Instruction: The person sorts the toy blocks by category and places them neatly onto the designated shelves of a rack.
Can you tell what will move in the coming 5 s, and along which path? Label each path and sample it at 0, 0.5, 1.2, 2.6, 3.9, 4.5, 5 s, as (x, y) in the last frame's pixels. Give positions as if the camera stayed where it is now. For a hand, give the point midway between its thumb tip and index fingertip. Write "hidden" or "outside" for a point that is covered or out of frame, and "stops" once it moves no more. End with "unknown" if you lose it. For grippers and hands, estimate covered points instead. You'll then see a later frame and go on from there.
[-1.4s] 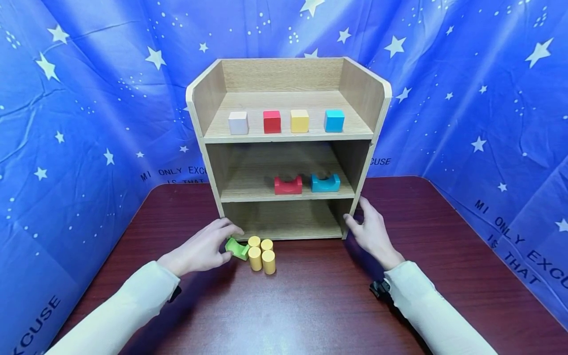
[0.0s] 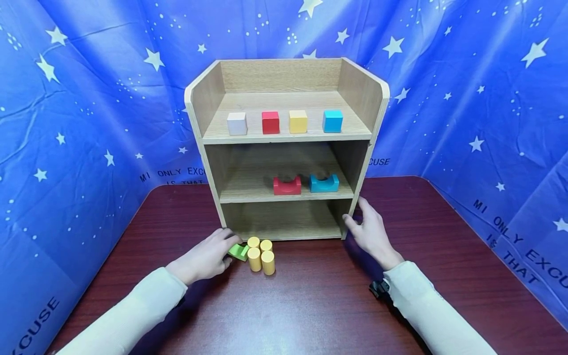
green arch block: (238, 251) (235, 255) (234, 257) (231, 255) (235, 239) (242, 221) (248, 204)
left hand: (238, 252) (235, 254) (239, 257) (235, 258) (240, 240) (247, 223) (255, 205)

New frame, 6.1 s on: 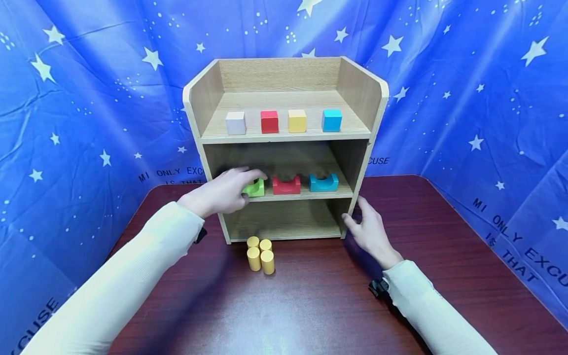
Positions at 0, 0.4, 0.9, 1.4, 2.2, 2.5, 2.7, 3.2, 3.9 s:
left hand: (259, 186) (258, 185) (259, 186) (259, 185) (255, 191) (255, 198) (254, 203) (252, 215) (252, 235)

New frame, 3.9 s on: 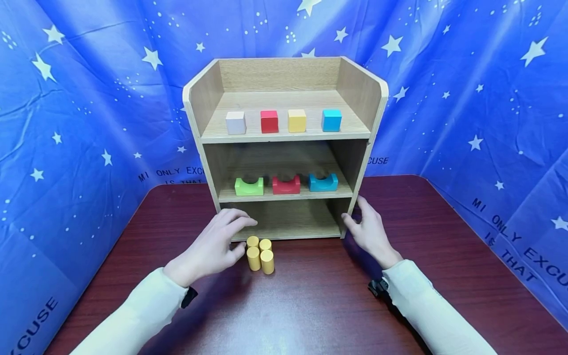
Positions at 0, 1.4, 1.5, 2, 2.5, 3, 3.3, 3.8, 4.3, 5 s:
left hand: (252, 235) (258, 255) (257, 255) (258, 258) (256, 259) (255, 261) (255, 261) (253, 261) (253, 262) (249, 256)

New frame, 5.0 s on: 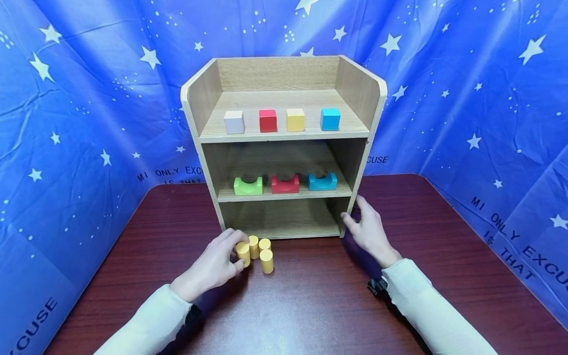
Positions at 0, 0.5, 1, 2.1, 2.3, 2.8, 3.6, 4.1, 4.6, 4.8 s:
yellow cylinder block: (243, 254) (252, 241) (271, 236) (304, 227) (309, 227) (318, 228) (323, 223) stops
left hand: (248, 255) (257, 241) (276, 237) (311, 225) (315, 224) (324, 227) (327, 221) (325, 219) stops

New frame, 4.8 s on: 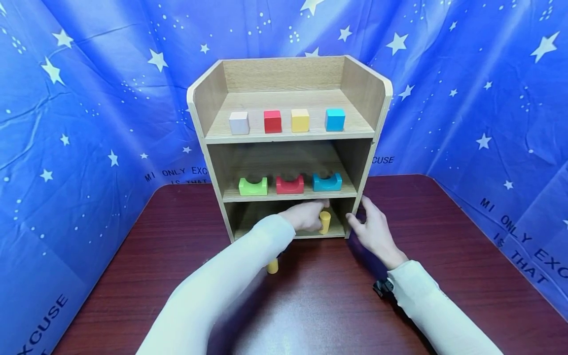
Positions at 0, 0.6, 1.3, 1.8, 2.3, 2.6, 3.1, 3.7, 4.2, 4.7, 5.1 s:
left hand: (329, 217) (323, 222) (315, 228) (304, 231) (291, 233) (282, 236) (274, 241) (272, 248) (274, 257) (276, 259) (279, 260)

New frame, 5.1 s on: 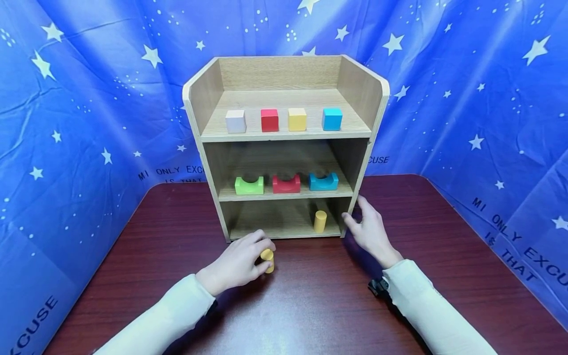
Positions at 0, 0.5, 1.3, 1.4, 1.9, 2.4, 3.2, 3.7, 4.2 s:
yellow cylinder block: (268, 260) (269, 262) (272, 266) (273, 268) (274, 268) (276, 269) (286, 260) (293, 245) (294, 233)
left hand: (275, 259) (274, 260) (279, 266) (280, 267) (279, 268) (280, 270) (292, 260) (299, 245) (299, 233)

